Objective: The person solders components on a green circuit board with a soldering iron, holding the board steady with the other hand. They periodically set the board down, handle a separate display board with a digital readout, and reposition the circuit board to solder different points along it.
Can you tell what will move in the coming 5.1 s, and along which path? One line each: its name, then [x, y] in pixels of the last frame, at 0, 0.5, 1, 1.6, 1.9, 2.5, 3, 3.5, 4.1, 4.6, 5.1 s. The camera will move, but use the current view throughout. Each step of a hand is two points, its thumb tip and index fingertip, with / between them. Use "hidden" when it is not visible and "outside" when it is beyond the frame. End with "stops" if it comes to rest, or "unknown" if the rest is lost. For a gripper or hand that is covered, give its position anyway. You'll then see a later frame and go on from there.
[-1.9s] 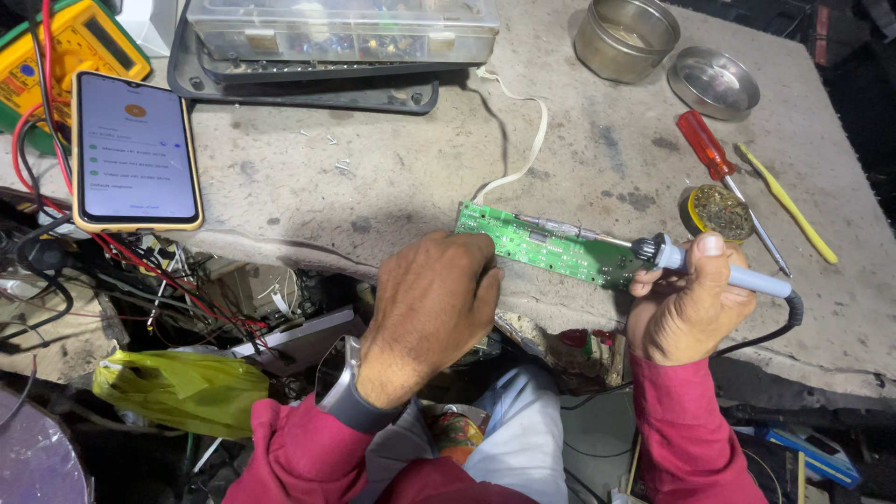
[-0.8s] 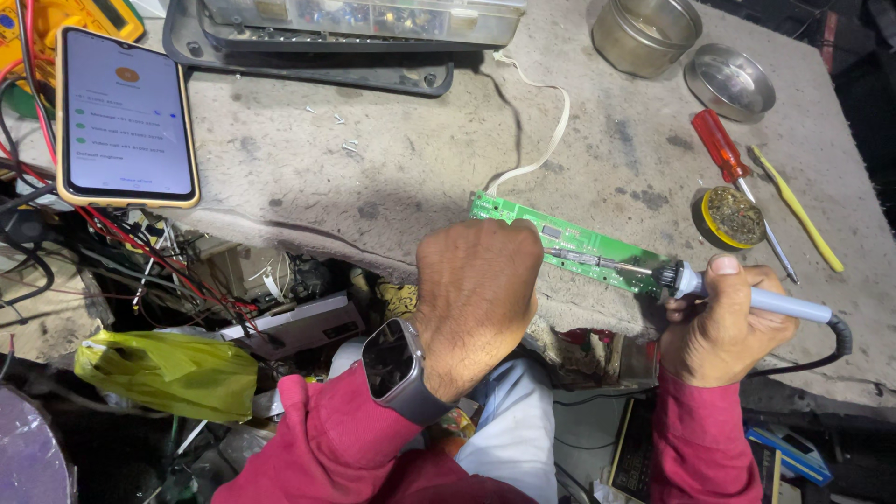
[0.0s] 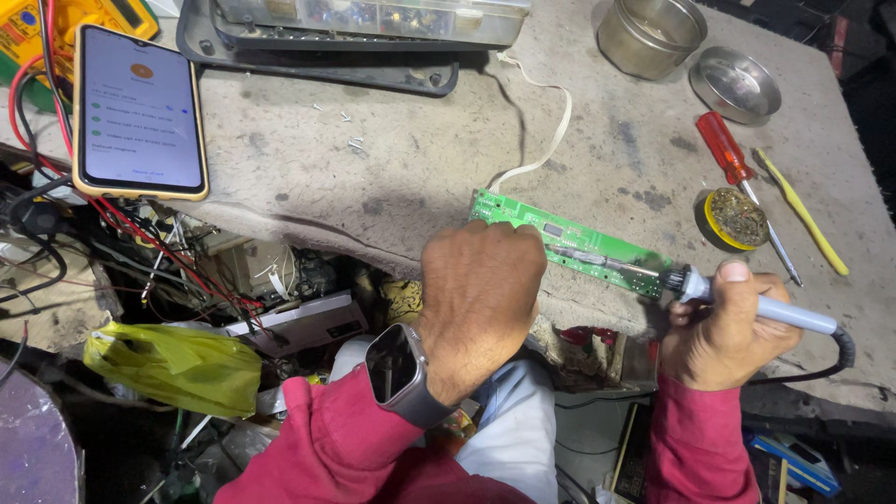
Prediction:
soldering iron with light blue handle: [685, 283] [681, 283] [674, 279] [674, 283] [691, 280] [671, 276] [677, 263] [709, 254] [700, 267] stops
left hand: [510, 274]/[517, 268] [511, 280]/[516, 267] [515, 273]/[522, 264] [519, 277]/[527, 269] [511, 269]/[517, 263] [512, 268]/[515, 267] [517, 269]/[523, 267] [518, 270]/[527, 262] [533, 264]/[538, 262] [542, 264]/[542, 261] [547, 264]/[545, 261]
right hand: [742, 268]/[728, 300] [737, 264]/[723, 301] [730, 261]/[715, 304] [729, 264]/[714, 305] [750, 263]/[733, 301] [728, 254]/[711, 291] [721, 230]/[720, 285] [765, 217]/[753, 264] [757, 241]/[745, 271] [743, 245]/[738, 278] [744, 249]/[737, 278]

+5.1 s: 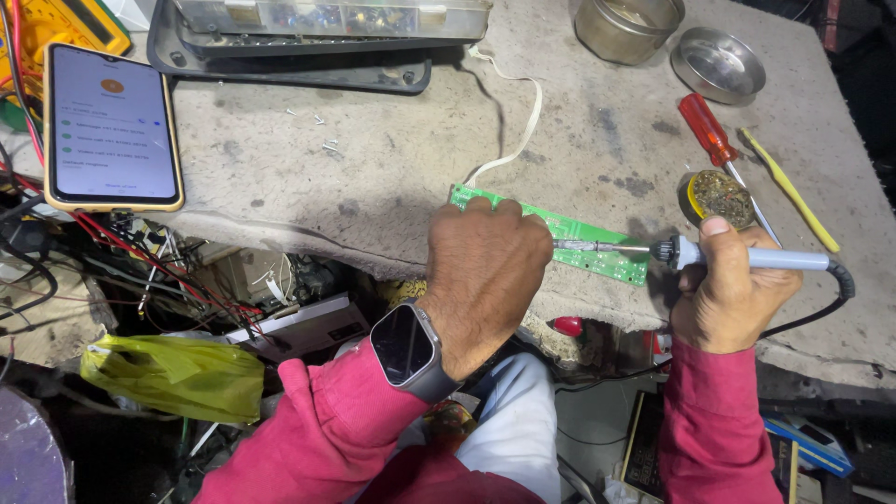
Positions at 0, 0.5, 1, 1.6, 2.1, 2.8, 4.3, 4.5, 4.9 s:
left hand: [519, 252]/[517, 249] [510, 256]/[520, 243] [510, 255]/[518, 250] [514, 260]/[522, 255] [526, 249]/[520, 242] [516, 258]/[514, 246] [514, 267]/[512, 257] stops
right hand: [721, 226]/[716, 257] [719, 228]/[714, 258] [734, 227]/[729, 263] [723, 225]/[722, 262] [722, 232]/[718, 265] [737, 236]/[732, 281] [722, 228]/[723, 275] [717, 233]/[719, 268] [719, 247]/[713, 278]

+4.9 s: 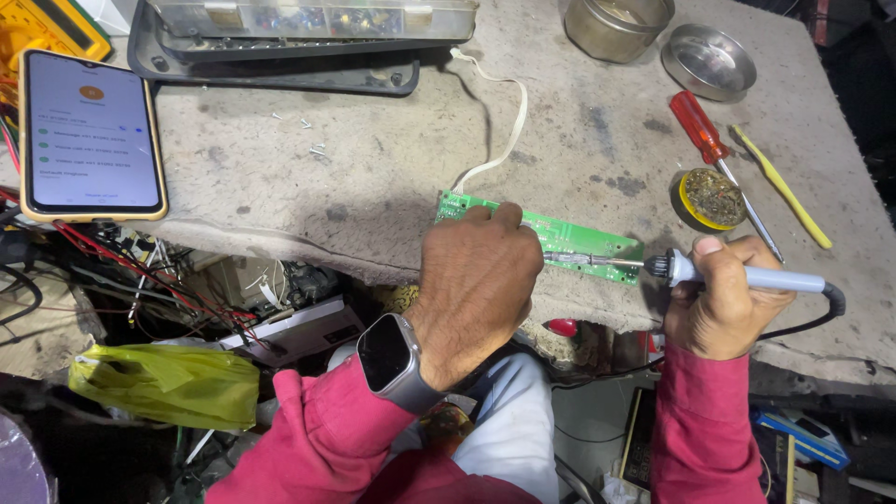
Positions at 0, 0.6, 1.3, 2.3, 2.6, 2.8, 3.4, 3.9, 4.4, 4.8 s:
soldering iron with light blue handle: [666, 266] [667, 271] [707, 266] [736, 251] [742, 229] [731, 233] [698, 254] stops
right hand: [715, 246]/[709, 278] [718, 253]/[711, 288] [774, 241]/[753, 284] [807, 242]/[773, 264] [795, 255]/[768, 253] [806, 237]/[758, 245] [749, 241]/[737, 247] [742, 241]/[731, 250] [733, 219]/[730, 247] [734, 223]/[740, 247]

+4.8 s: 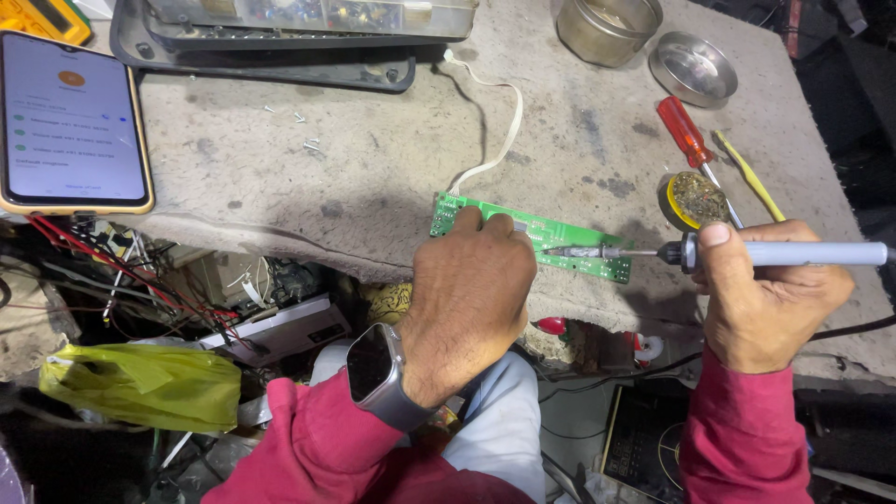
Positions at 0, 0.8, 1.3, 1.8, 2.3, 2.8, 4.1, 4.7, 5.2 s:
soldering iron with light blue handle: [683, 252] [695, 261] [689, 259] [687, 266] [719, 256] [688, 259] [711, 255] [703, 261] [708, 279]
left hand: [500, 289]/[507, 264] [501, 286]/[503, 265] [505, 294]/[505, 267] [501, 297]/[507, 269] [501, 287]/[510, 263] [506, 291]/[515, 262] [526, 271]/[528, 261] [530, 289]/[540, 270] [535, 285]/[542, 270]
right hand: [723, 226]/[727, 249] [737, 238]/[728, 269] [730, 236]/[723, 266] [726, 244]/[726, 269] [767, 238]/[749, 263] [731, 241]/[719, 261] [756, 235]/[751, 251] [743, 243]/[733, 263] [748, 272]/[745, 285]

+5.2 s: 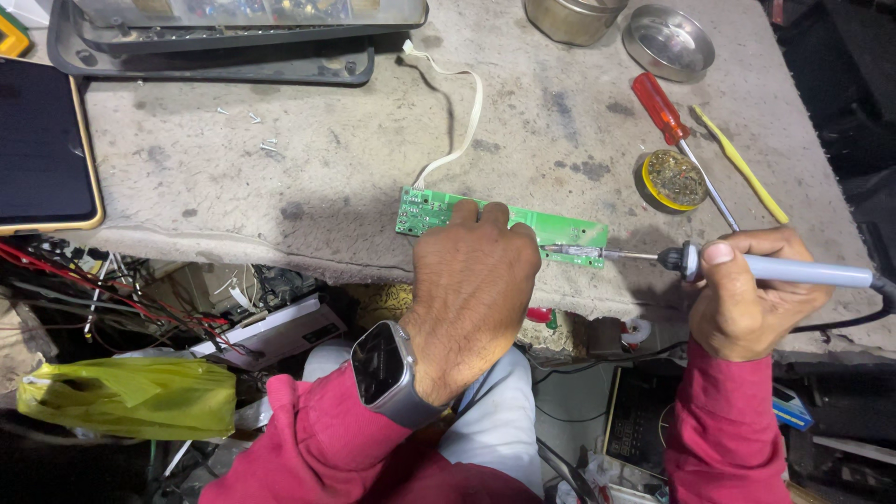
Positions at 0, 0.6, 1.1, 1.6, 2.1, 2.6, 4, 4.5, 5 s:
soldering iron with light blue handle: [682, 259] [701, 254] [678, 254] [677, 255] [684, 258] [681, 257] [677, 257] [749, 260] [705, 261]
left hand: [502, 275]/[509, 260] [497, 286]/[506, 259] [499, 277]/[510, 260] [506, 273]/[511, 261] [498, 280]/[506, 262] [502, 280]/[507, 268] [500, 285]/[505, 273] [534, 254]/[540, 247] [536, 262]/[535, 263]
right hand: [721, 249]/[720, 262] [748, 242]/[733, 257] [722, 238]/[711, 254] [721, 244]/[714, 259] [730, 244]/[719, 258] [727, 242]/[715, 260] [721, 240]/[710, 260] [799, 248]/[790, 267] [749, 246]/[737, 262]

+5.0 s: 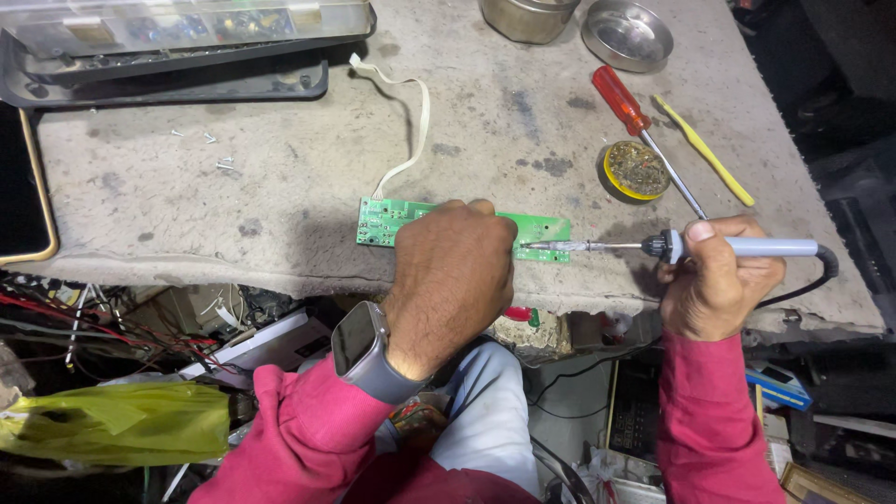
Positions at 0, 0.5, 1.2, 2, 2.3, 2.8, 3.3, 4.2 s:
soldering iron with light blue handle: [666, 246] [661, 247] [660, 249] [666, 249] [665, 249] [665, 255] [687, 257] [665, 260]
right hand: [707, 228]/[698, 245] [701, 230]/[692, 242] [699, 233]/[692, 247] [705, 231]/[697, 247] [702, 229]/[697, 247] [704, 242]/[698, 254] [731, 242]/[721, 260] [706, 248]/[698, 260]

